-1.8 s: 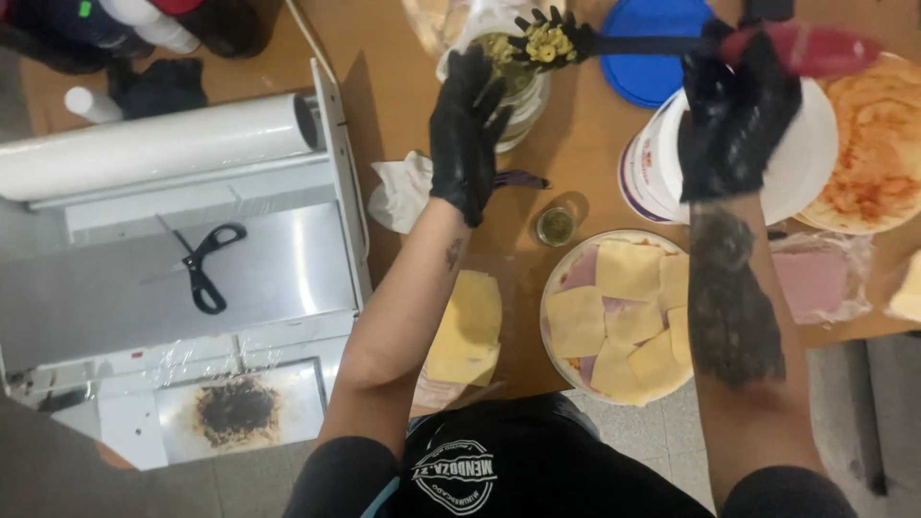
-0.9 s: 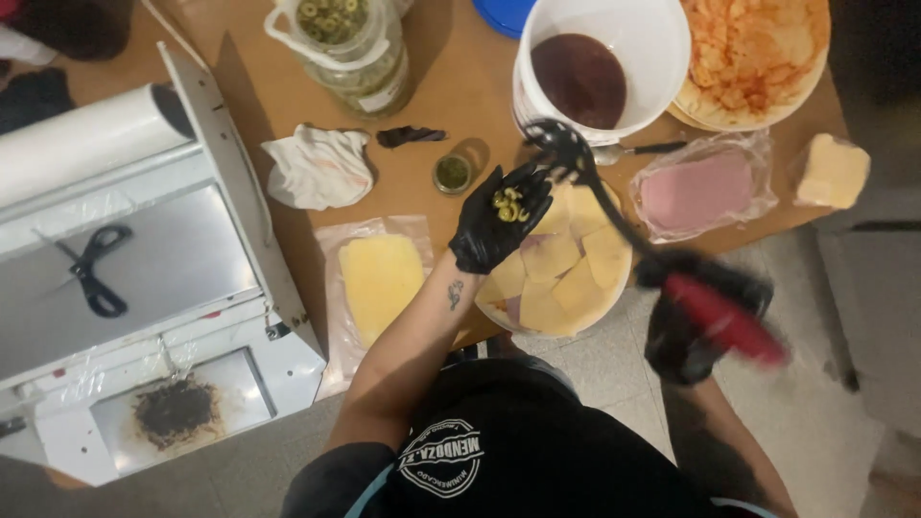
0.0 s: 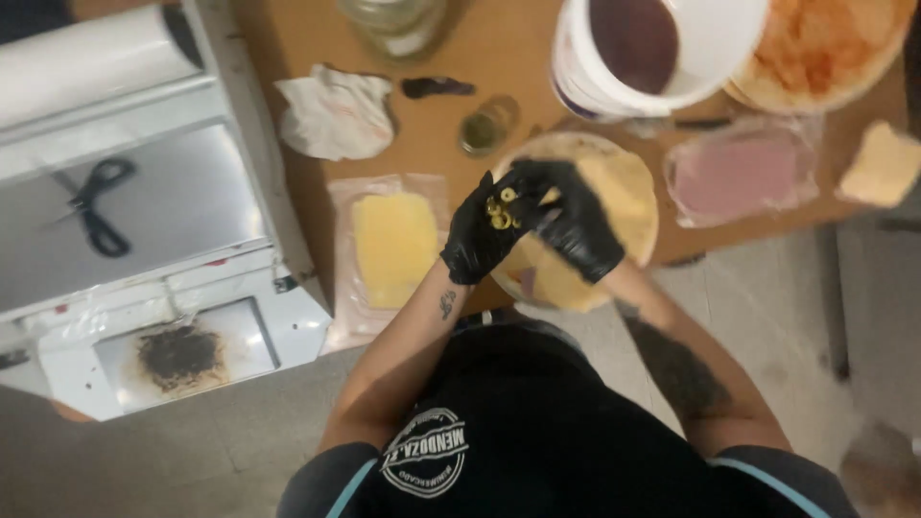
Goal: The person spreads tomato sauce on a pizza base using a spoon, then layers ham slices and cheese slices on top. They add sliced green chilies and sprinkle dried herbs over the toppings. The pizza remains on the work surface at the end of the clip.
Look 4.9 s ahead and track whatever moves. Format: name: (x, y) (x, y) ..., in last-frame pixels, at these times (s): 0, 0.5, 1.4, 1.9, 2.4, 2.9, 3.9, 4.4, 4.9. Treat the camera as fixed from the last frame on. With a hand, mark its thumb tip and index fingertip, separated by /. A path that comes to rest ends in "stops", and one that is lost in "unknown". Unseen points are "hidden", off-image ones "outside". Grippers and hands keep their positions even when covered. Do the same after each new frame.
handful of green olive or chili slices: (504, 210) (575, 196) (558, 225) stops
left hand: (497, 165)/(530, 162) (564, 204)/(561, 179) (559, 270)/(566, 251) (532, 237)/(552, 213) (545, 238)/(557, 220) (578, 180)/(575, 169) (526, 188)/(531, 175) (503, 210)/(500, 198) (428, 236)/(431, 222)
right hand: (526, 199)/(528, 160) (610, 194)/(615, 178) (585, 268)/(593, 250) (580, 248)/(583, 236) (591, 267)/(589, 253) (617, 195)/(613, 185) (612, 200)/(611, 184) (535, 199)/(546, 158) (474, 165)/(487, 113)

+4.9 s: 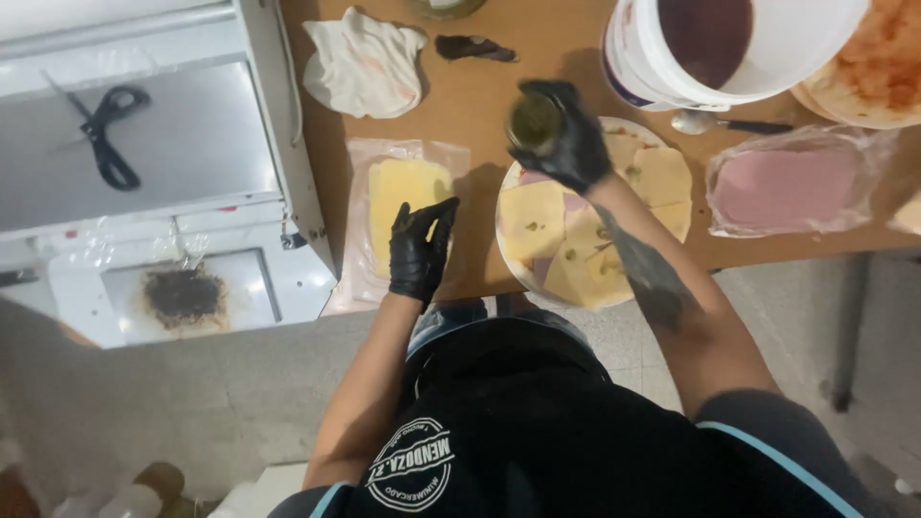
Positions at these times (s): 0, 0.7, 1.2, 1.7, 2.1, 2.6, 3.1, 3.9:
small glass jar of dried herbs: (535, 124) (646, 199) (617, 210) (616, 253) (668, 275) (688, 303) (733, 223) (603, 183)
left hand: (452, 214)/(458, 200) (503, 200)/(509, 191) (496, 212)/(503, 201) (523, 234)/(530, 223) (551, 266)/(556, 255) (571, 273)/(576, 261) (558, 266)/(562, 254) (483, 243)/(483, 231)
right hand: (513, 146)/(537, 90) (617, 226)/(647, 169) (600, 237)/(620, 169) (610, 268)/(620, 214) (653, 303)/(677, 253) (675, 324)/(698, 275) (711, 256)/(745, 205) (600, 208)/(603, 156)

